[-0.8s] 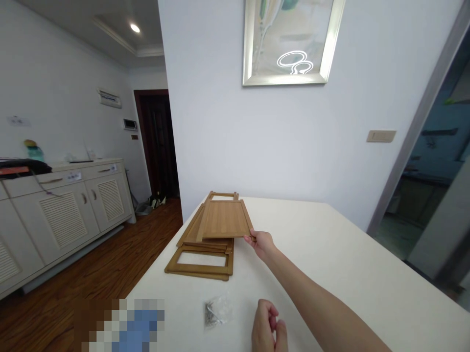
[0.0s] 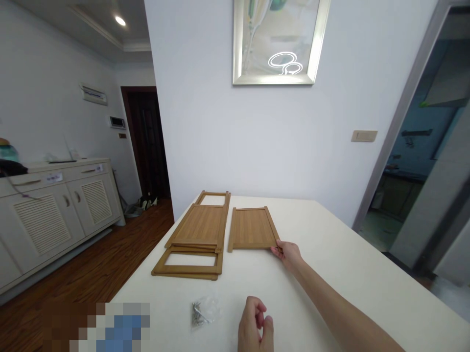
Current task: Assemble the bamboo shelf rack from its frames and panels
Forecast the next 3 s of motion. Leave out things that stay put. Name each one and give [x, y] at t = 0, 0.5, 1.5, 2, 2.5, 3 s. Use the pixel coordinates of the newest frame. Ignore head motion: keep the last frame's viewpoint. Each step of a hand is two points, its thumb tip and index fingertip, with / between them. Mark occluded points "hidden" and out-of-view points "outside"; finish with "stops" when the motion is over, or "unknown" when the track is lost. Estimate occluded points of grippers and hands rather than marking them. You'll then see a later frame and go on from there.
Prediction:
bamboo shelf panel: [201, 225] [201, 225] [202, 225] [203, 224] [227, 226] [253, 228]
left hand: [265, 316]/[264, 312] [269, 325]/[271, 315] [260, 264]/[258, 252] unknown
right hand: [275, 240]/[277, 240] [271, 243]/[275, 247] [231, 235]/[236, 238] [224, 232]/[227, 235] unknown

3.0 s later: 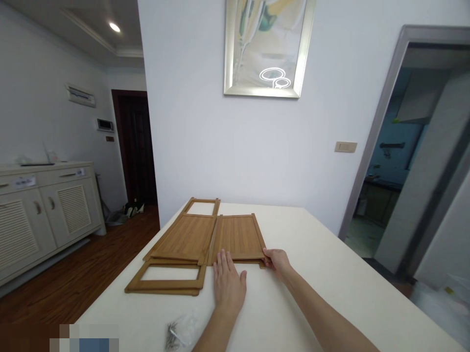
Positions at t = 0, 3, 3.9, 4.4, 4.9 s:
bamboo shelf panel: [239, 237] [238, 261] hidden hidden hidden
bamboo shelf panel: [185, 238] [236, 234] [232, 240] stops
bamboo ladder-like side frame: [173, 265] [173, 265] [184, 240] [185, 239] [183, 233]
left hand: [239, 269]/[228, 252] [222, 266]/[218, 263] [208, 261]/[205, 260] [152, 258]/[153, 256] [144, 254]/[137, 257]
right hand: [261, 247]/[264, 253] [258, 237]/[257, 239] [257, 247]/[260, 249] [200, 265]/[205, 270] [194, 275]/[197, 260]

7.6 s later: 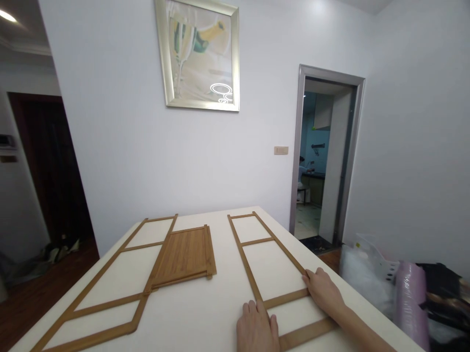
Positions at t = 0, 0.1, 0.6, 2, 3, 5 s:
bamboo shelf panel: [184, 254] [184, 254] [184, 254] [185, 252] [134, 256] [129, 265]
bamboo ladder-like side frame: [126, 273] [126, 273] [126, 273] [120, 265] [123, 234] hidden
left hand: [271, 314]/[265, 309] [271, 314]/[264, 307] [193, 286]/[191, 287] [128, 290]/[124, 297] [122, 261]/[118, 275] unknown
right hand: [306, 274]/[307, 278] [305, 274]/[307, 274] [216, 264]/[219, 261] [207, 255]/[210, 251] [156, 256]/[155, 256] [246, 276]/[245, 270]

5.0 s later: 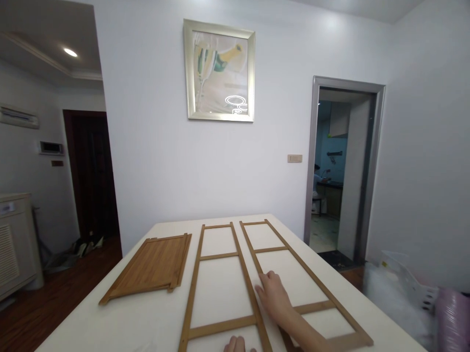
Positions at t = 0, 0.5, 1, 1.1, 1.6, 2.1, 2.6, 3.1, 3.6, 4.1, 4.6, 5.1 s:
right hand: [261, 283]/[260, 277] [335, 295]/[328, 290] [315, 282]/[314, 277] [288, 273]/[285, 266] [190, 245]/[189, 248] unknown

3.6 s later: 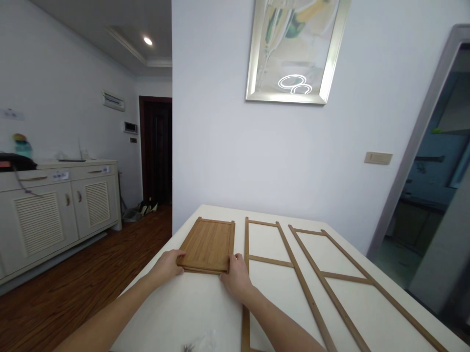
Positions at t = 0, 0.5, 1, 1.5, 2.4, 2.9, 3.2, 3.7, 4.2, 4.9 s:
small clear plastic hardware bag: [198, 344] [198, 344] [203, 351] outside outside outside outside outside outside outside
left hand: [179, 269]/[184, 252] [178, 270]/[186, 247] outside/[200, 345] outside outside outside outside outside outside outside
right hand: [225, 275]/[226, 263] [225, 271]/[230, 257] outside/[321, 346] outside outside outside outside outside outside outside

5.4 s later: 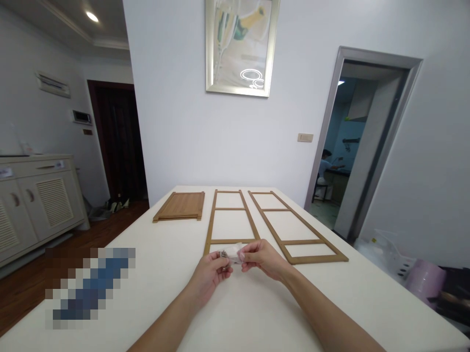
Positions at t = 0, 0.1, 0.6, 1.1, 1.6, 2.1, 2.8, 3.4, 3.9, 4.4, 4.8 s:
small clear plastic hardware bag: [232, 254] [233, 258] [232, 259] [228, 261] [227, 259] [227, 258] [229, 264] [228, 265] [228, 258] [222, 255] [230, 253]
small metal hex key: hidden hidden hidden [247, 268] [241, 292] [241, 301] stops
left hand: [232, 260]/[229, 258] [233, 259]/[229, 258] [232, 262]/[229, 259] [225, 265]/[223, 260] [223, 264]/[223, 259] [224, 264]/[225, 261] [221, 256]/[225, 256] [226, 252]/[224, 251] [225, 248]/[222, 245] [216, 247]/[212, 247] [228, 241]/[224, 241]
right hand: [240, 257]/[240, 258] [239, 260]/[238, 258] [237, 255]/[238, 259] [252, 261]/[257, 265] [254, 282]/[252, 284] [252, 280]/[250, 283] [243, 249]/[231, 257] [240, 254]/[223, 260] [240, 254]/[226, 261] unknown

